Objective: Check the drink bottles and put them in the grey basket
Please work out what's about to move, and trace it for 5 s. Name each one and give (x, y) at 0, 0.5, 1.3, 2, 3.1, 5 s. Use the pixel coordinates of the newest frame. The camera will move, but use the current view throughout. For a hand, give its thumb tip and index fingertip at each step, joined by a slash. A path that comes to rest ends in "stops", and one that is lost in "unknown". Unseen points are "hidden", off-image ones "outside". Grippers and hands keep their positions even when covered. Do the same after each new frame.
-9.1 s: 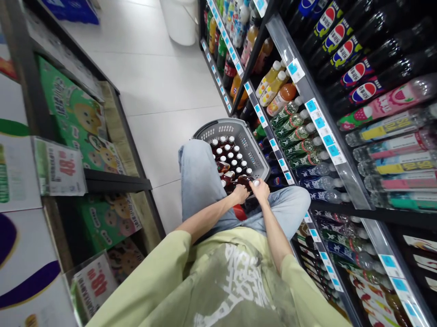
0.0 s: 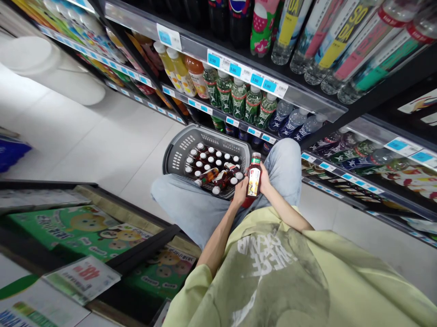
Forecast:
dark tea bottle with white label and green neck: (254, 177) (253, 177) (252, 177) (250, 181) (251, 180) (248, 184)
left hand: (249, 175)/(253, 182) (248, 175)/(251, 184) (246, 178)/(248, 180) (255, 183)/(250, 178) (245, 175)/(251, 175) unknown
right hand: (259, 159)/(250, 167) (259, 160)/(250, 168) (252, 163)/(253, 167) (254, 161)/(251, 167) (258, 157)/(248, 167) (248, 161)/(244, 170)

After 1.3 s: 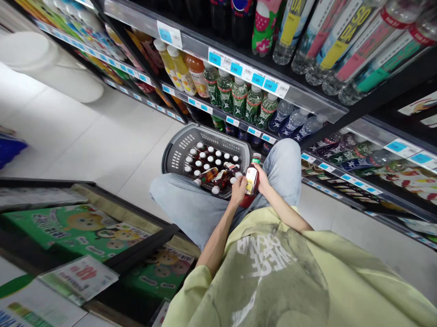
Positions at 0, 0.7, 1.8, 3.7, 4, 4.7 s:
dark tea bottle with white label and green neck: (252, 177) (250, 180) (251, 180) (248, 184) (247, 185) (249, 187)
left hand: (246, 177)/(248, 180) (255, 183)/(250, 178) (245, 175)/(251, 175) unknown
right hand: (252, 162)/(253, 167) (254, 161)/(251, 167) (258, 157)/(248, 167) (248, 161)/(243, 170) stops

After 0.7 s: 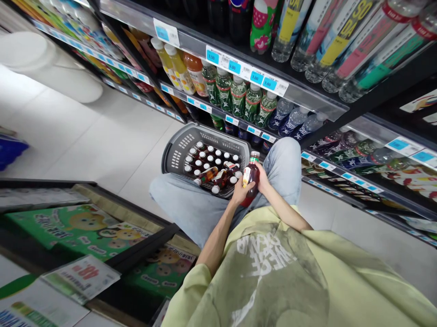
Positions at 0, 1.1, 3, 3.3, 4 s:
left hand: (255, 182)/(250, 178) (245, 175)/(251, 175) unknown

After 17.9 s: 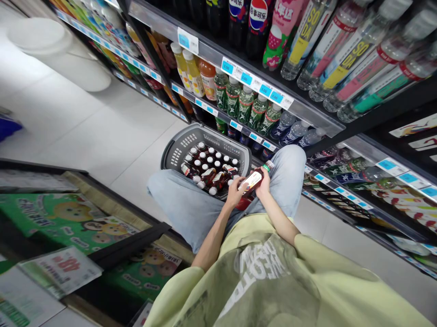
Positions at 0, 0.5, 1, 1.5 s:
left hand: (247, 183)/(246, 179) (252, 194)/(245, 180) (240, 185)/(254, 188) (242, 182)/(256, 188)
right hand: (260, 166)/(259, 170) (257, 165)/(256, 170) (260, 162)/(250, 168) (259, 161)/(250, 169)

